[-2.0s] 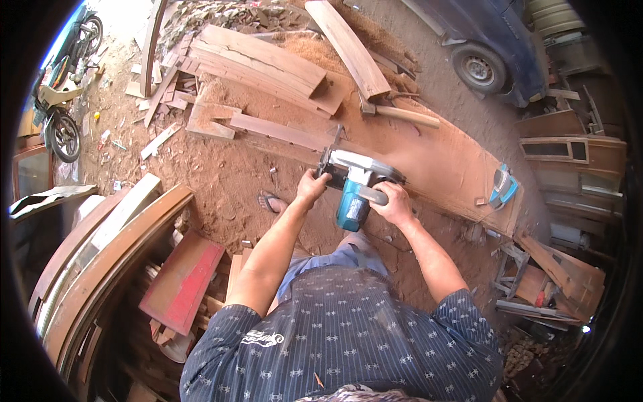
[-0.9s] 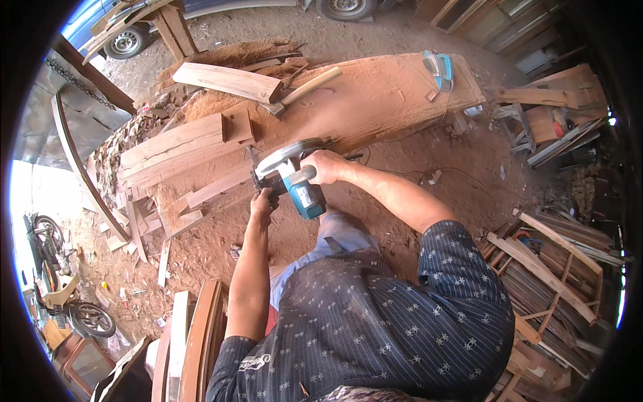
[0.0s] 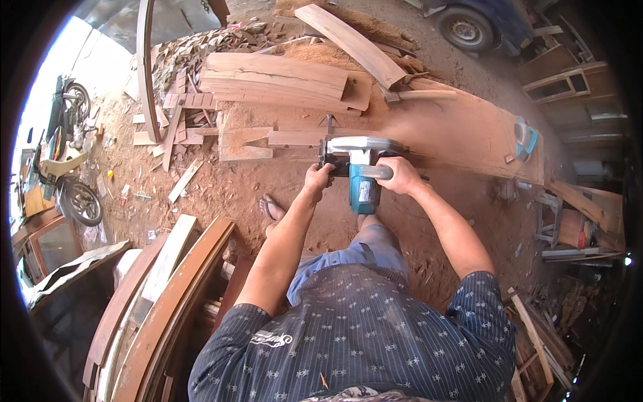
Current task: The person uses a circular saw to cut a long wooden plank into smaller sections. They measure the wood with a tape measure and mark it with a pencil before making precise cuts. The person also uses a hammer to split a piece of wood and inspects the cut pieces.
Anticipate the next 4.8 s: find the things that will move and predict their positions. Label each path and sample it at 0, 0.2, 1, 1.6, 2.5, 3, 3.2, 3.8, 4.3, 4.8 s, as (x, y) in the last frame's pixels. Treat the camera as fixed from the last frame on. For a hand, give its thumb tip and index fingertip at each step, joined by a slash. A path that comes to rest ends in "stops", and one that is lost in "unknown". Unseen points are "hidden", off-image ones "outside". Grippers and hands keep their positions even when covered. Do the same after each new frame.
teal circular saw: (363, 169) (362, 169) (338, 168) (321, 166) (293, 164) (358, 167) (408, 187) (410, 240) (412, 236) (420, 231)
long narrow wooden plank: (316, 140) (316, 140) (316, 140) (316, 140) (316, 140) (316, 140) (316, 140) (316, 140) (369, 57) (344, 103)
left hand: (332, 165)/(329, 167) (331, 165)/(328, 167) (311, 166)/(309, 168) (292, 163)/(291, 166) (266, 160)/(269, 161) (315, 151)/(315, 148) (352, 151)/(345, 135) (322, 115)/(329, 94) (324, 10)/outside (265, 123)/(262, 92)
right hand: (379, 179)/(379, 170) (377, 180)/(377, 170) (354, 178)/(356, 171) (334, 178)/(336, 168) (307, 180)/(307, 167) (367, 190)/(372, 176) (410, 209)/(418, 198) (405, 242)/(411, 240) (409, 239)/(418, 235) (424, 242)/(427, 242)

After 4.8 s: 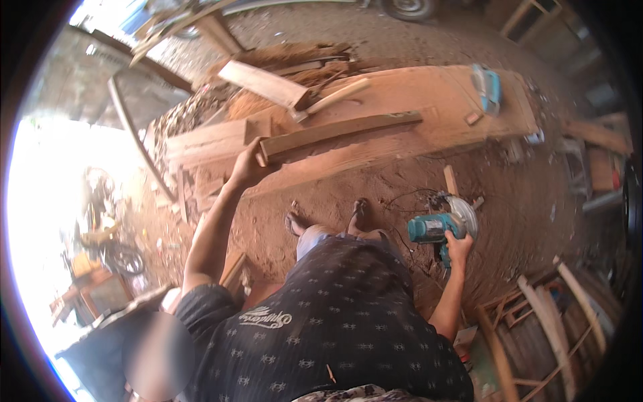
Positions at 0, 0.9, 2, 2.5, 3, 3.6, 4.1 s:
teal circular saw: (444, 223) (406, 218) (387, 163) (381, 163) (375, 166) (357, 174) (333, 181)
long narrow wooden plank: (340, 132) (300, 168) (287, 169) stops
left hand: (282, 165)/(274, 142) (233, 194)/(226, 178) (363, 168)/(354, 169) (357, 170)/(354, 174) (349, 174)/(347, 176) (333, 180)/(333, 182) (312, 187)/(313, 188)
right hand: (450, 232)/(453, 232) (416, 216)/(423, 217) (401, 166)/(402, 158) (396, 170)/(395, 161) (389, 173)/(386, 167) (371, 180)/(369, 174) (342, 189)/(343, 182)

